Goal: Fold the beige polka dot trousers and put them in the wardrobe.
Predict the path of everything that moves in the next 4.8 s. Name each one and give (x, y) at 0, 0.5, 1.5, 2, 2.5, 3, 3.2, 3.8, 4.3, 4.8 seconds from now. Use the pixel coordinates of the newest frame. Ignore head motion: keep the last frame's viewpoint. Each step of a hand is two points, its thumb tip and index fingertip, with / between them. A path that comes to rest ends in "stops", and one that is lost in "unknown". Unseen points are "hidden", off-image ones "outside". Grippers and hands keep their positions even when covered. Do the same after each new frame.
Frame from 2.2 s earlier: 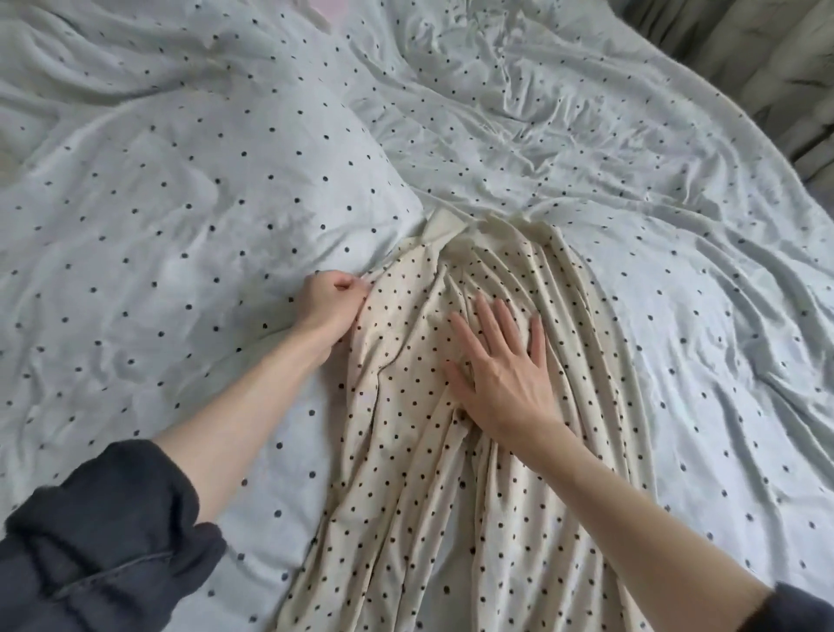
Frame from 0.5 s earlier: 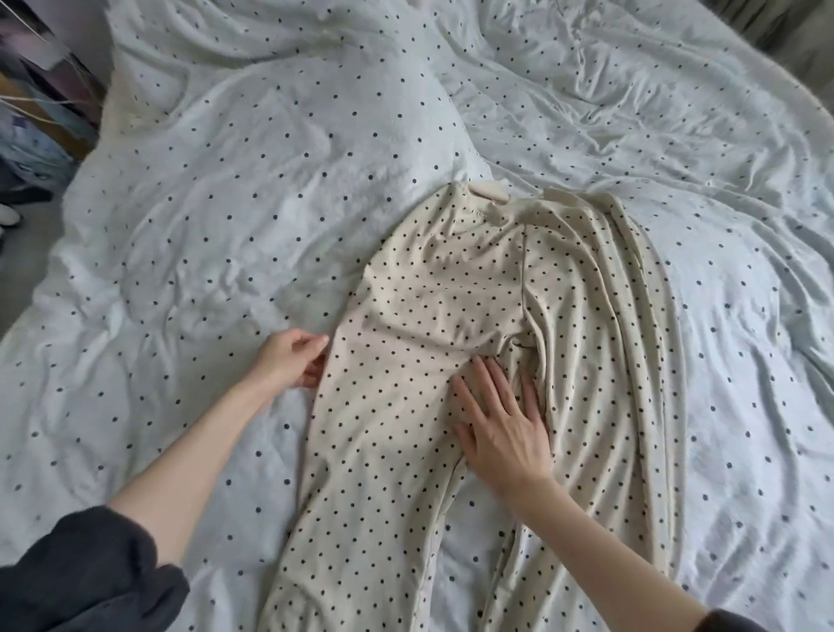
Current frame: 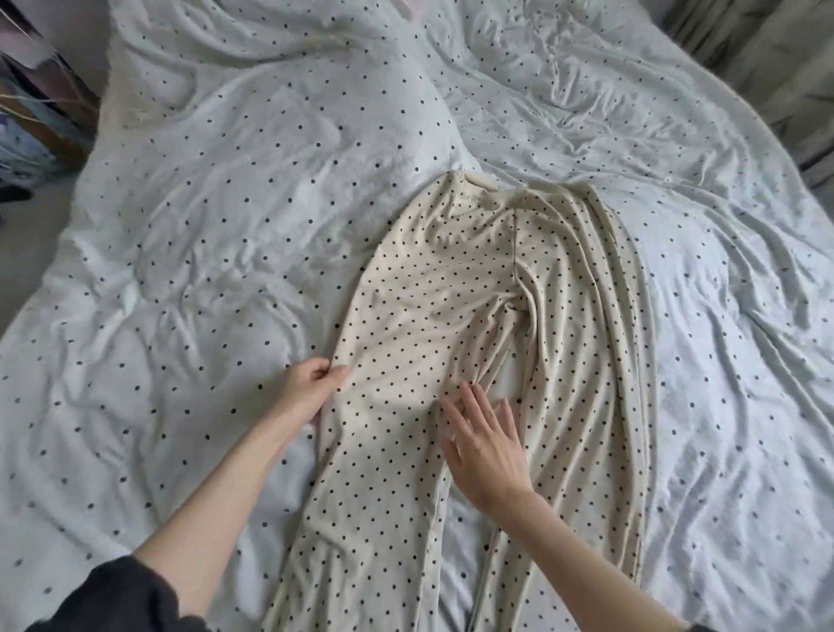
beige polka dot trousers: (476, 417) (530, 459) (572, 391) (573, 381) (587, 366) (577, 409) (568, 424) (572, 472) (577, 479) (569, 482)
left hand: (350, 369)/(343, 377) (474, 349)/(469, 315) (571, 287)/(572, 271) (589, 309)/(581, 288) (613, 337)/(614, 300) (618, 455)/(604, 437) (565, 522)/(554, 508) outside outside outside/(463, 620)
right hand: (441, 428)/(440, 387) (572, 395)/(570, 374) (610, 238)/(594, 248) (548, 183)/(541, 200) (588, 229)/(600, 240) (619, 375)/(623, 384) (619, 445)/(617, 444) (616, 618)/(614, 623) outside outside

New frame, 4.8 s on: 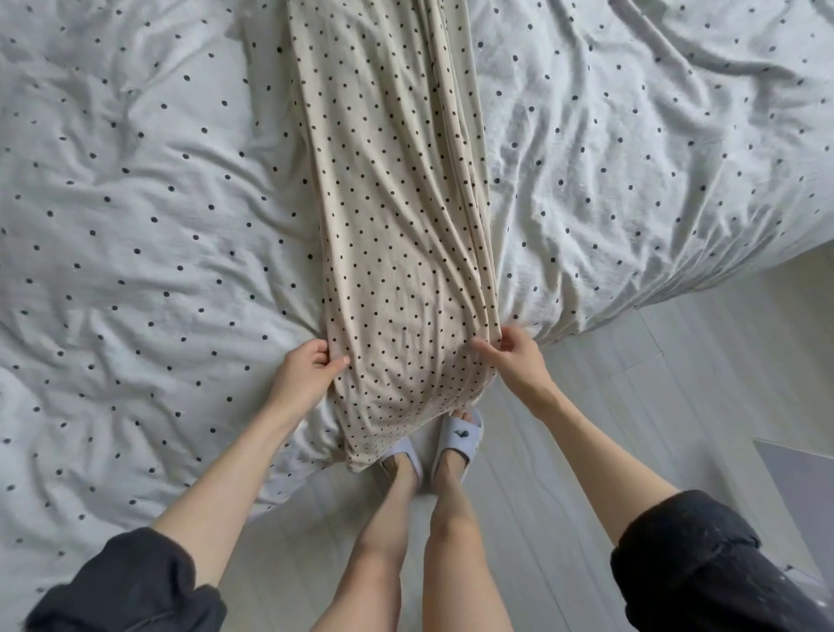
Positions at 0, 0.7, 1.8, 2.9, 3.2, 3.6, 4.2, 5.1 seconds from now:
beige polka dot trousers: (401, 182) (402, 177) (395, 288) (391, 140) (396, 146) (397, 180) (381, 142) (389, 104)
left hand: (349, 355)/(342, 347) (369, 434)/(370, 423) (326, 556)/(328, 543) (284, 266)/(302, 272) (349, 360)/(335, 358) (347, 377)/(342, 379) (313, 355)/(308, 362) (330, 266)/(369, 223)
right hand: (469, 339)/(480, 340) (476, 406)/(478, 405) (498, 574)/(500, 575) (519, 241)/(516, 252) (494, 343)/(497, 339) (486, 367)/(489, 368) (522, 352)/(532, 358) (467, 239)/(448, 222)

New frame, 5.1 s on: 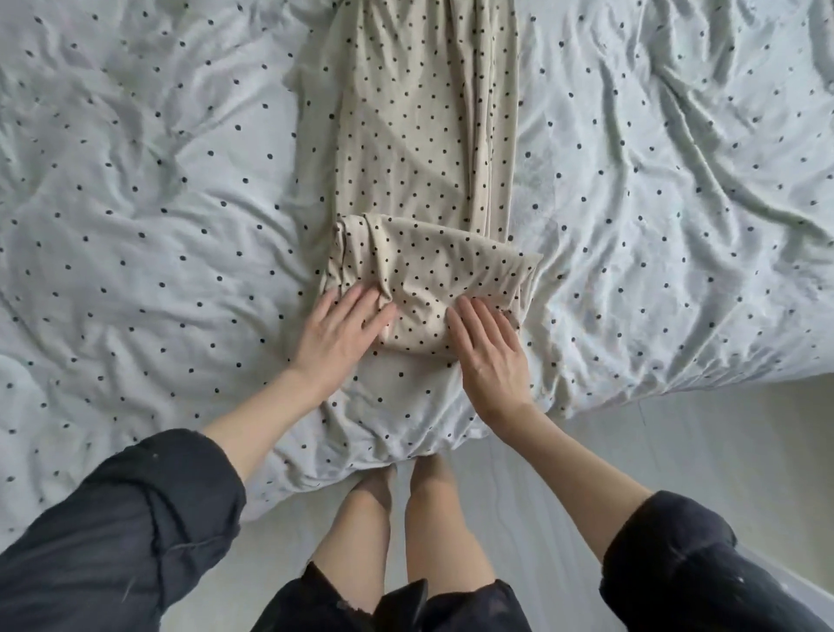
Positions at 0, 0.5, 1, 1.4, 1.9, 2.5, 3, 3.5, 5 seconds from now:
beige polka dot trousers: (427, 195) (415, 202) (427, 142) (418, 155) (425, 165) (423, 176) (421, 184) (430, 184) (414, 166)
left hand: (341, 331)/(386, 296) (334, 372)/(369, 367) (350, 210)/(363, 184) (364, 305)/(396, 247) (361, 304)/(394, 288) (361, 234)/(389, 201) (354, 293)/(386, 245) (356, 157)/(374, 127) (375, 201)/(332, 157)
right hand: (475, 339)/(461, 314) (480, 398)/(456, 387) (505, 198)/(507, 156) (470, 302)/(448, 255) (480, 316)/(460, 308) (464, 232)/(462, 184) (475, 269)/(450, 235) (487, 200)/(472, 172) (414, 117)/(427, 70)

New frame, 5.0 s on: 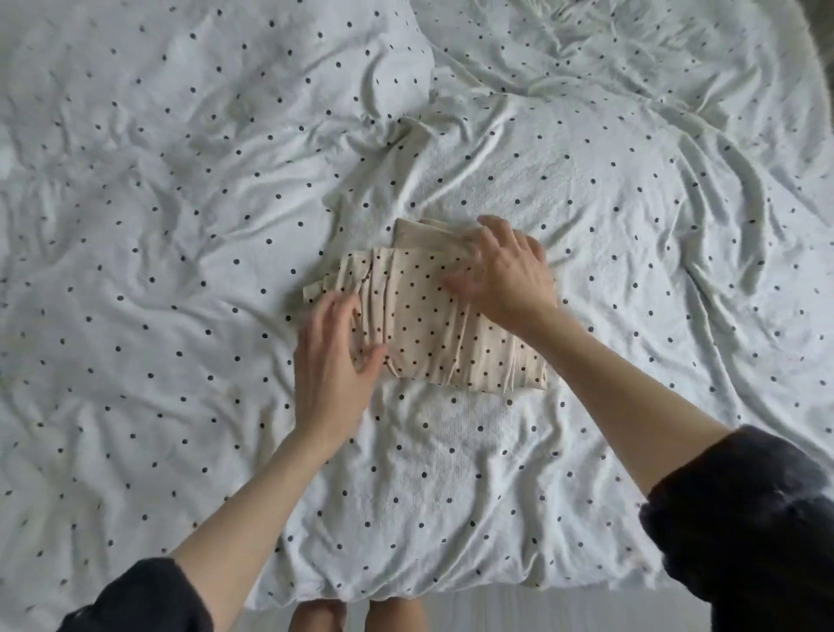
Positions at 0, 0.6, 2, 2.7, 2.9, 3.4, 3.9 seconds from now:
beige polka dot trousers: (430, 313) (447, 309) (580, 313) hidden hidden hidden hidden
left hand: (383, 343)/(351, 292) (371, 256)/(340, 243) (531, 242)/(607, 261) unknown
right hand: (438, 273)/(461, 227) (460, 281)/(497, 288) (610, 364)/(611, 319) unknown

